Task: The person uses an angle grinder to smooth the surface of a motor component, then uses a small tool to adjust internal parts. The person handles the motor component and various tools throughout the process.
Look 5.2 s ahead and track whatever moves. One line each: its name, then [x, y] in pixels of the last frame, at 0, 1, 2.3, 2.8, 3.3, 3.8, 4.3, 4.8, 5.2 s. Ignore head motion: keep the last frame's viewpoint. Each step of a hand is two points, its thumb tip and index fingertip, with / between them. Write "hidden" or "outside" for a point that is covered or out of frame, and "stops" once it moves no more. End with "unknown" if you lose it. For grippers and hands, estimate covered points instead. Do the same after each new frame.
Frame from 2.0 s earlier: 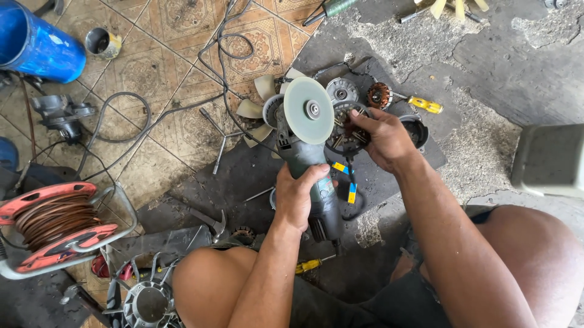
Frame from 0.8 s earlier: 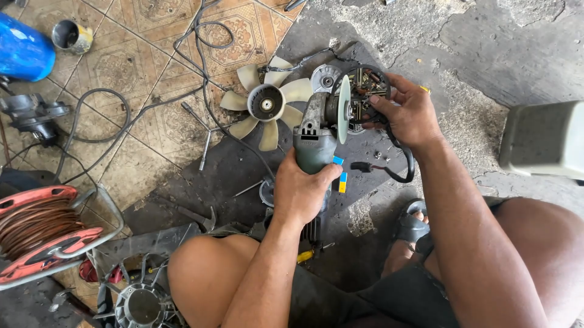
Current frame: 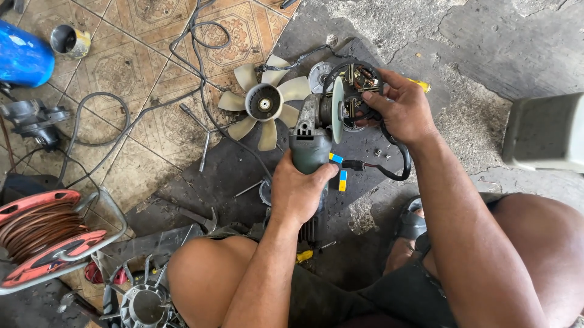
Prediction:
green angle grinder: [311, 151] [311, 152] [306, 149] [307, 149] [307, 150] [305, 148] [295, 149] [230, 146] [217, 156]
round black motor brush holder with cable: [356, 91] [355, 92] [354, 90] [353, 90] [354, 91] [350, 90] [349, 90] [295, 161] [287, 158]
left hand: [338, 168]/[316, 155] [333, 166]/[320, 153] [337, 163]/[317, 154] [336, 160]/[315, 153] [336, 164]/[316, 155] [330, 159]/[317, 151] [325, 153]/[308, 150] [237, 134]/[240, 136] [219, 142]/[226, 143]
right hand: [362, 95]/[366, 72] [363, 97]/[364, 74] [361, 94]/[367, 84] [358, 95]/[366, 84] [360, 95]/[365, 80] [353, 99]/[366, 89] [356, 99]/[366, 80] [300, 212]/[293, 167] [295, 202]/[279, 171]

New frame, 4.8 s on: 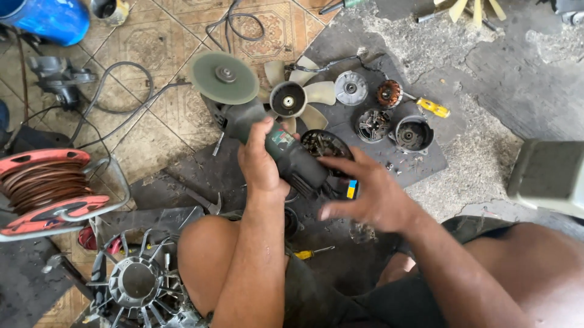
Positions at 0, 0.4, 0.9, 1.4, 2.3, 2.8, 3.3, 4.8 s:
green angle grinder: [263, 130] [244, 141] [63, 150] [204, 174] [241, 164] [234, 161] [227, 167] [238, 163]
round black motor brush holder with cable: [326, 155] [318, 151] [368, 111] [521, 76] outside [517, 95] [458, 99] [475, 113]
small yellow-handled screwdriver: [310, 253] [310, 253] [310, 253] [310, 253] [310, 253] [310, 253] [310, 253] [280, 238]
left hand: [273, 120]/[273, 124] [256, 124]/[260, 127] [77, 131]/[96, 133] [212, 167]/[223, 173] [236, 161]/[225, 174] [225, 160]/[213, 169] [219, 168]/[210, 180] [284, 252]/[285, 233]
right hand: [322, 203]/[321, 160] [318, 194]/[308, 161] [367, 148]/[369, 125] [514, 111]/[522, 92] outside unknown

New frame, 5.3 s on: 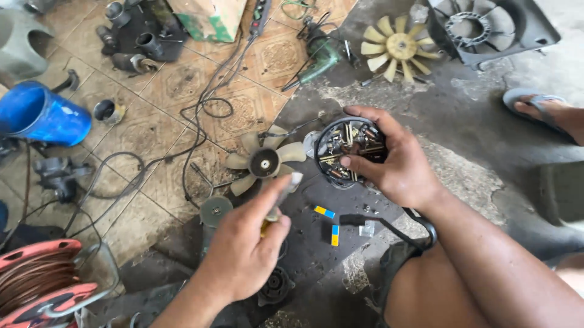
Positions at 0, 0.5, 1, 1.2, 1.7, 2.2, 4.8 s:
round black motor brush holder with cable: [352, 150] [426, 165] [351, 171] [323, 157] [355, 150] [347, 165] hidden
small yellow-handled screwdriver: [278, 208] [397, 144] [334, 155] [295, 137] [309, 156] [315, 198] hidden
black spoked fan shroud: [137, 308] [137, 308] [137, 308] [137, 308] [137, 308] [137, 308] outside
left hand: [282, 214]/[287, 177] [407, 156]/[405, 123] [353, 168]/[331, 175] [318, 145]/[301, 157] [320, 158]/[321, 158] [302, 211]/[303, 198] outside
right hand: [344, 163]/[350, 111] [411, 179]/[421, 140] [435, 122]/[463, 103] [419, 126]/[436, 115] [350, 129]/[359, 108] [337, 139]/[340, 111] unknown

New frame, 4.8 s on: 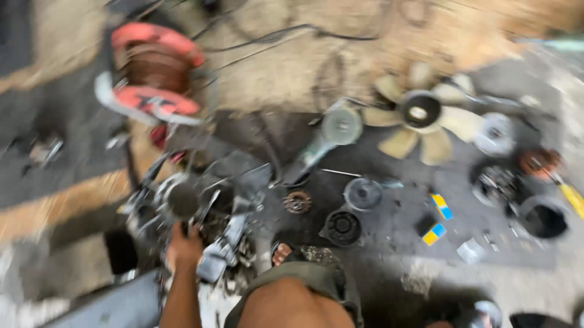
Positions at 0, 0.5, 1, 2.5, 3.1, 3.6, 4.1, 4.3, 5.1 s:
small yellow-handled screwdriver: hidden hidden hidden hidden [422, 147] [377, 147] [525, 206] outside outside
cream seven-blade fan with dark hub: [419, 111] [419, 111] [419, 111] [427, 121] [427, 120] [426, 122] outside outside outside
black spoked fan shroud: [187, 196] [229, 178] [290, 151] outside stops

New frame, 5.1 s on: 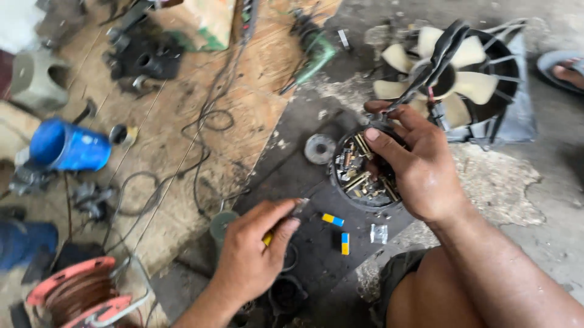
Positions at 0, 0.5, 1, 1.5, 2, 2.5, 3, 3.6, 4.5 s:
round black motor brush holder with cable: [370, 169] [323, 222] [333, 222] [335, 229] [333, 212] [328, 213] [309, 227] [313, 225] [366, 184]
small yellow-handled screwdriver: [281, 226] [282, 262] [288, 262] [301, 264] [297, 250] [295, 250] [291, 250] [291, 249] [305, 224]
left hand: [297, 218]/[300, 201] [267, 274]/[270, 256] [278, 285]/[281, 254] [289, 275]/[296, 259] [292, 260]/[293, 253] [292, 258]/[294, 257] [298, 255]/[288, 276] [301, 253]/[294, 276] [311, 222]/[311, 225]
right hand: [370, 132]/[368, 112] [309, 188]/[306, 163] [318, 192]/[317, 170] [313, 203]/[308, 180] [318, 183]/[317, 160] [313, 184]/[312, 163] [294, 202]/[295, 173] [298, 203]/[302, 171] [359, 151]/[368, 133]

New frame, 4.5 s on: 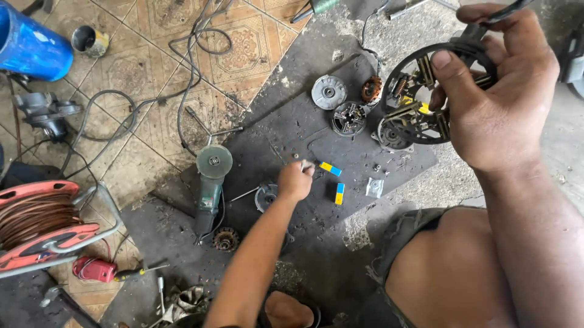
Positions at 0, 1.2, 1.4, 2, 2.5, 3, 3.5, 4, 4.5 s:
round black motor brush holder with cable: [436, 94] [342, 112] [331, 123] [328, 125] [321, 138] [336, 123] [343, 106] [353, 102] [348, 105]
small yellow-handled screwdriver: [304, 167] [282, 168] [286, 174] [300, 194] [293, 198] [305, 191] [306, 166] [314, 171] [305, 169]
left hand: [311, 165]/[310, 169] [286, 184]/[296, 159] [300, 208]/[307, 174] [298, 196]/[294, 177] [295, 206]/[290, 207] [299, 202]/[315, 199] [307, 180]/[314, 185] [312, 185]/[323, 189] [304, 179]/[309, 166]
right hand: [440, 49]/[465, 21] [341, 109]/[371, 65] [324, 115]/[360, 90] [322, 115]/[374, 93] [313, 127]/[362, 95] [333, 113]/[384, 91] [348, 97]/[390, 89] [361, 90]/[408, 86] [344, 100]/[411, 85]

